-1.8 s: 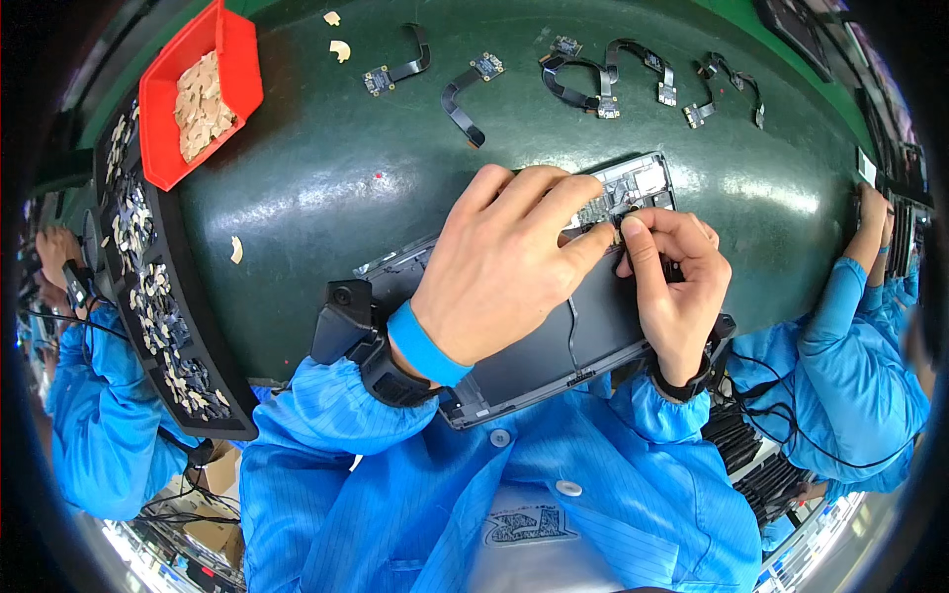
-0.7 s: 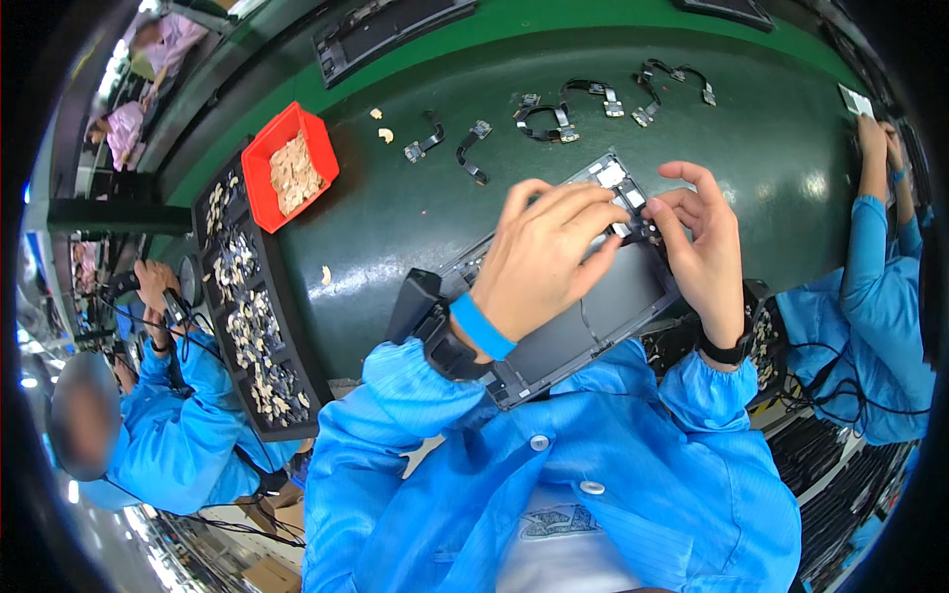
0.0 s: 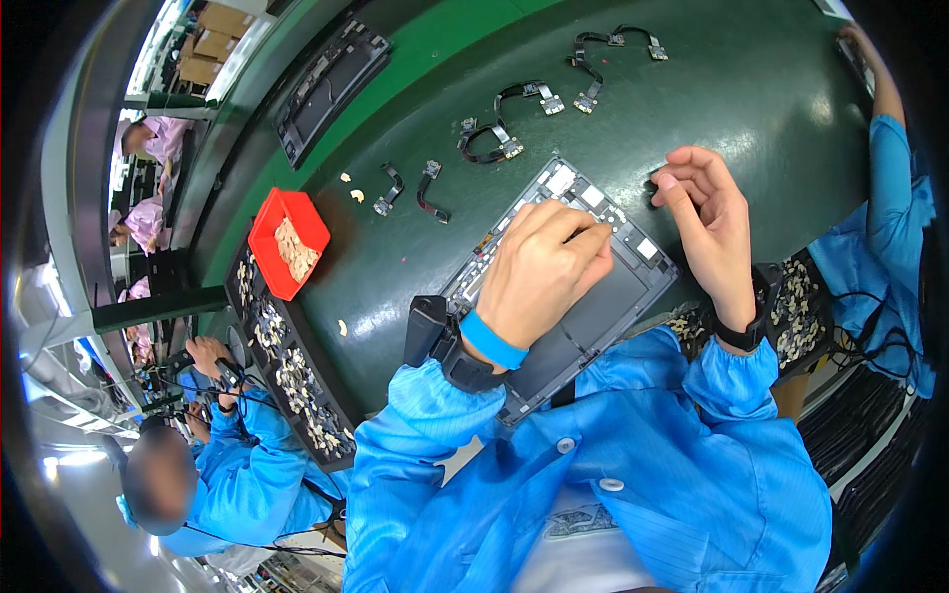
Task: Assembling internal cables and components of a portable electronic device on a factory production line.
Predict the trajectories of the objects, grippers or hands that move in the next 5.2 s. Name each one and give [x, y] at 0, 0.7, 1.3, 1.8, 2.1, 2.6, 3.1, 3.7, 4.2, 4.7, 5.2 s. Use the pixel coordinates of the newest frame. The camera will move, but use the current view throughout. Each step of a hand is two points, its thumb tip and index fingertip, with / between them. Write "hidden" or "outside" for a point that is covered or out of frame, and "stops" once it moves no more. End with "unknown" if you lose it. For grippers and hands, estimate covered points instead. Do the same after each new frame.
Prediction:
open dark laptop chassis: [566, 289] [563, 291] [545, 288] [522, 311] [547, 162] outside [312, 68] stops
open dark laptop chassis: [332, 90] [332, 90] [332, 90] [332, 90] [332, 90] [332, 90] [315, 105] [301, 59] [584, 267] [529, 300] [505, 324]
left hand: [601, 249]/[605, 234] [607, 246]/[607, 230] [620, 255]/[606, 213] [638, 336]/[620, 251] [613, 421]/[553, 323] [474, 353]/[467, 336] [479, 359]/[473, 338] [467, 352]/[459, 338] [423, 394]/[403, 372] [278, 289]/[268, 295] [263, 300]/[260, 301]
right hand: [664, 180]/[668, 158] [660, 184]/[663, 162] [623, 207]/[626, 192] [641, 210]/[643, 201] [708, 32]/[688, 11] outside [324, 76]/[329, 40] outside [708, 206]/[703, 146] [644, 229]/[646, 171] [692, 222]/[685, 167]

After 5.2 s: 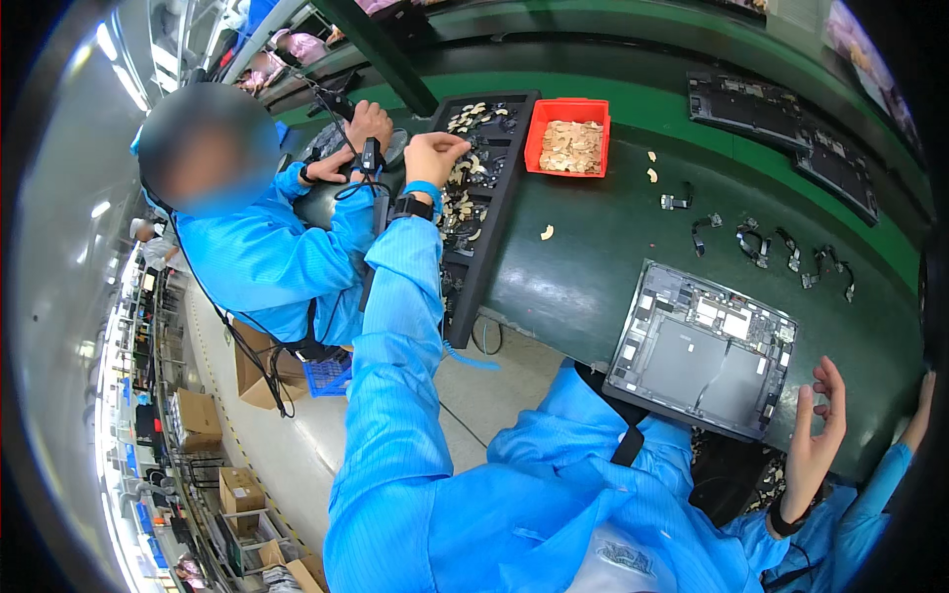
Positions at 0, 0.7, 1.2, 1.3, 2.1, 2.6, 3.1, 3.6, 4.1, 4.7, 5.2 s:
black flex cable: [472, 150] [698, 219] [723, 247] [722, 247] [709, 260] [719, 257] [724, 259] [736, 275] [718, 260] [715, 223] [779, 334]
left hand: [466, 144]/[460, 142] [684, 205]/[682, 188] [710, 256]/[714, 240] [709, 257]/[714, 242] [698, 261]/[706, 248] [581, 116]/[572, 91] [716, 246]/[722, 233] [728, 276]/[738, 255] [710, 262]/[718, 247] [661, 190]/[662, 188] [724, 342]/[745, 297]
right hand: [809, 389]/[824, 361] [705, 242]/[706, 210] [726, 254]/[723, 251] [723, 257]/[721, 254] [712, 276]/[710, 260] [724, 259]/[721, 242] [722, 269]/[727, 242] [728, 280]/[724, 269] [714, 269]/[709, 258] [718, 258]/[723, 224] [789, 348]/[786, 335]

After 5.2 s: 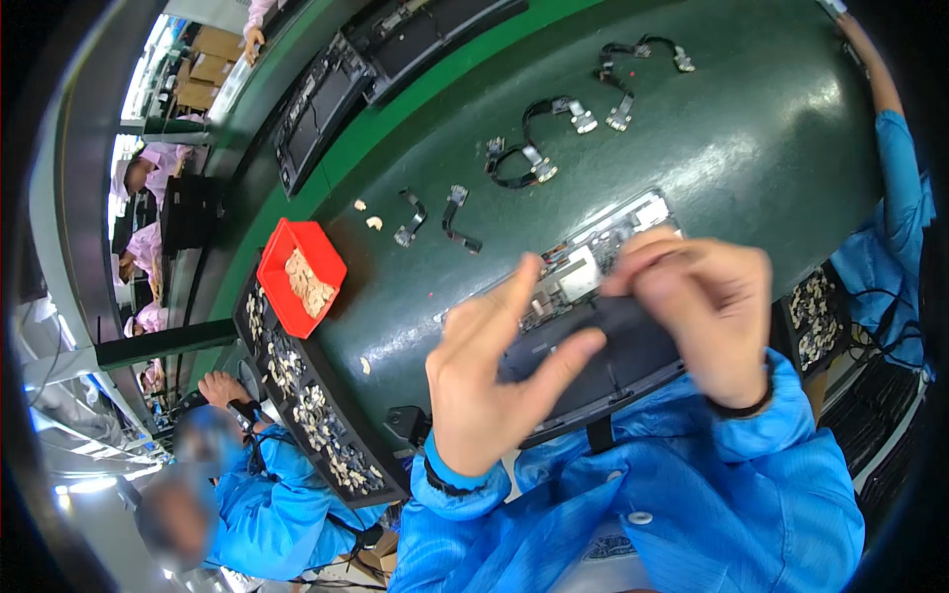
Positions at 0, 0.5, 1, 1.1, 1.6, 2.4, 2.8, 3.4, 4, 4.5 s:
open dark laptop chassis: [578, 319] [578, 319] [594, 331] [596, 329] [586, 358] [599, 338] [598, 338] [598, 337] [597, 339] [605, 342]
black flex cable: [605, 285] [655, 271] [641, 267] [629, 264] [636, 277] [636, 280] [636, 281] [635, 283] [639, 279] [659, 286]
left hand: [563, 328]/[534, 265] [504, 347]/[499, 321] [605, 308]/[625, 281] [597, 306]/[613, 280] [617, 294]/[613, 287] [586, 307]/[613, 292] [583, 310]/[611, 291] [581, 308]/[611, 291] [584, 315]/[624, 281] [651, 304]/[653, 281]
right hand: [634, 287]/[618, 270] [665, 282]/[664, 270] [661, 260]/[657, 256] [645, 269]/[640, 259] [636, 285]/[640, 273] [649, 273]/[654, 270] [651, 275]/[655, 276] [651, 279]/[655, 278] [648, 279]/[653, 273] [700, 272]/[692, 259]

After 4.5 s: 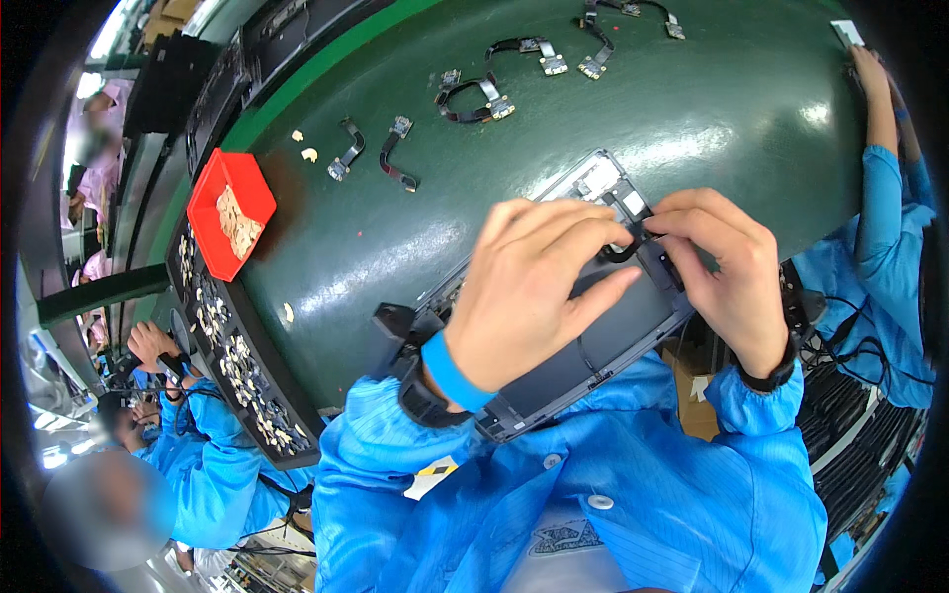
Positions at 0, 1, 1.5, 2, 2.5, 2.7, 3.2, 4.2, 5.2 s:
open dark laptop chassis: [556, 301] [580, 296] [568, 294] [564, 294] [534, 311] [531, 330] [616, 194] [609, 201] hidden
open dark laptop chassis: [297, 33] [297, 33] [297, 33] [297, 33] [297, 33] [297, 33] [297, 33] [270, 83] [259, 34]
black flex cable: [623, 246] [644, 238] [648, 228] hidden hidden hidden hidden hidden hidden
left hand: [612, 265]/[617, 239] [632, 265]/[648, 244] [634, 254]/[642, 237] [660, 308]/[642, 229] [656, 343]/[657, 260] [655, 369]/[667, 266] [325, 267]/[304, 184] [237, 132]/[227, 152] [124, 221]/[147, 178]
right hand: [668, 239]/[663, 222] [704, 209]/[702, 194] [686, 215]/[679, 196] [673, 219]/[674, 195] [675, 232]/[675, 216] [692, 235]/[686, 208] [747, 172]/[739, 141] [741, 198]/[746, 164] outside

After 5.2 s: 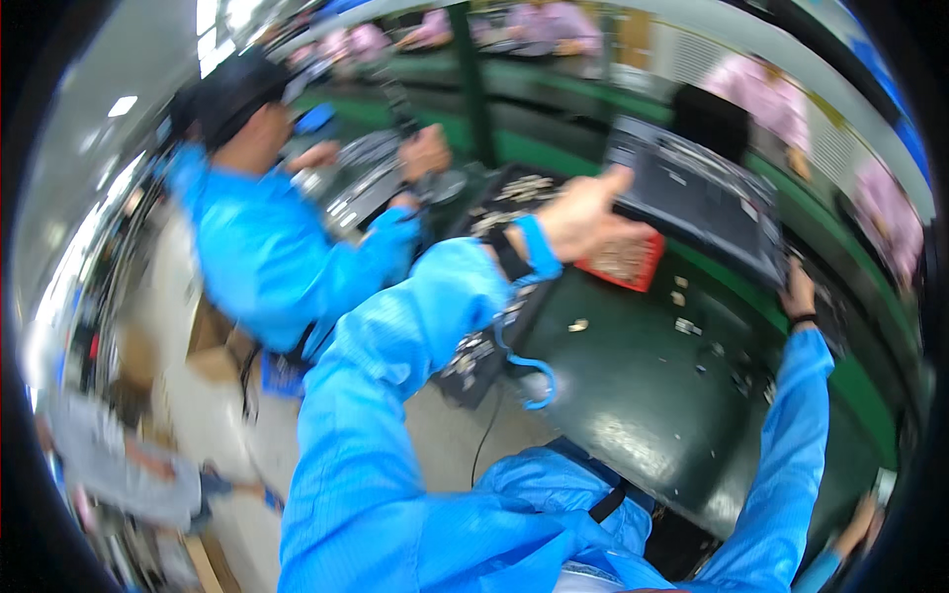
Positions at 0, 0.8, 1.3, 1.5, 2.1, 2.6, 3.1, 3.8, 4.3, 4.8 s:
open dark laptop chassis: [694, 200] [700, 466] [674, 457] [675, 460] [682, 454] stops
black flex cable: hidden hidden hidden hidden hidden [513, 190] [649, 400] [685, 453] [677, 449] [687, 424]
left hand: [611, 168]/[634, 179] [582, 432]/[574, 410] [504, 248]/[501, 237] [498, 257]/[491, 251] [502, 214]/[498, 199] [499, 189]/[505, 181] [633, 396]/[643, 385] [670, 459]/[683, 444] [669, 437]/[675, 427] [675, 425]/[687, 407]
right hand: [783, 255]/[775, 254] [768, 487]/[761, 484] [733, 480]/[738, 465] [730, 480]/[738, 466] [764, 473]/[780, 453] [770, 459]/[779, 441] [677, 467]/[697, 430] [683, 473]/[680, 451] [687, 459]/[679, 447] [691, 445]/[691, 424]

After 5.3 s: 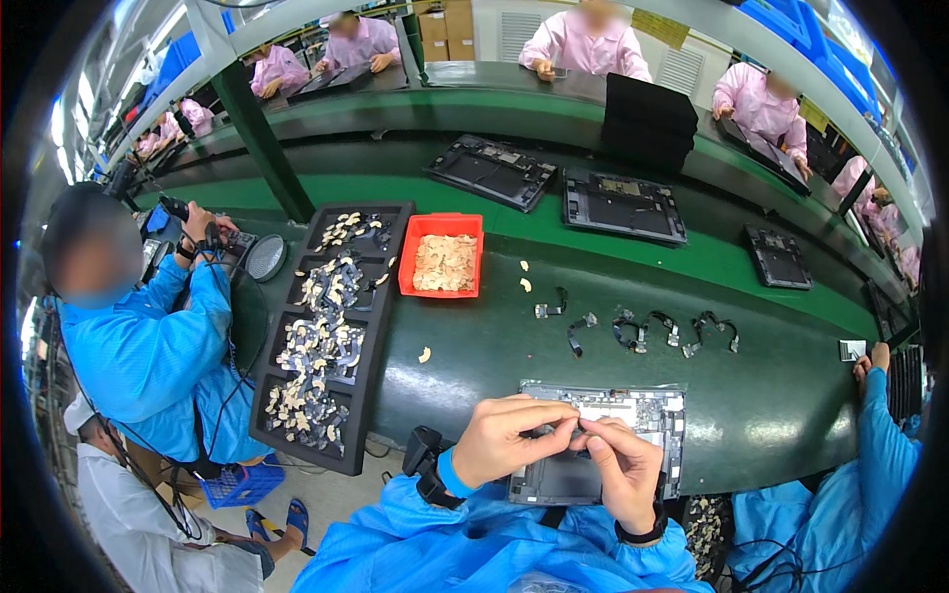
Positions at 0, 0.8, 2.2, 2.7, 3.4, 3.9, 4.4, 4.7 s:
open dark laptop chassis: [598, 445] [598, 445] [598, 445] [598, 445] [601, 448] [598, 451] [594, 470] [595, 468]
black flex cable: [578, 427] [613, 405] [609, 390] [622, 454] [634, 470] [671, 429] [653, 441] [651, 442]
left hand: [566, 426]/[571, 410] [569, 381]/[575, 365] [576, 376]/[572, 371] [608, 452]/[614, 444] [557, 416]/[567, 386] [611, 435]/[637, 417] [626, 444]/[642, 431] [624, 444]/[643, 432]
right hand: [587, 444]/[579, 422] [613, 421]/[605, 399] [615, 417]/[615, 392] [635, 439]/[626, 427] [622, 486]/[631, 459] [669, 461]/[671, 459] [663, 446]/[660, 446] [661, 444]/[658, 447]

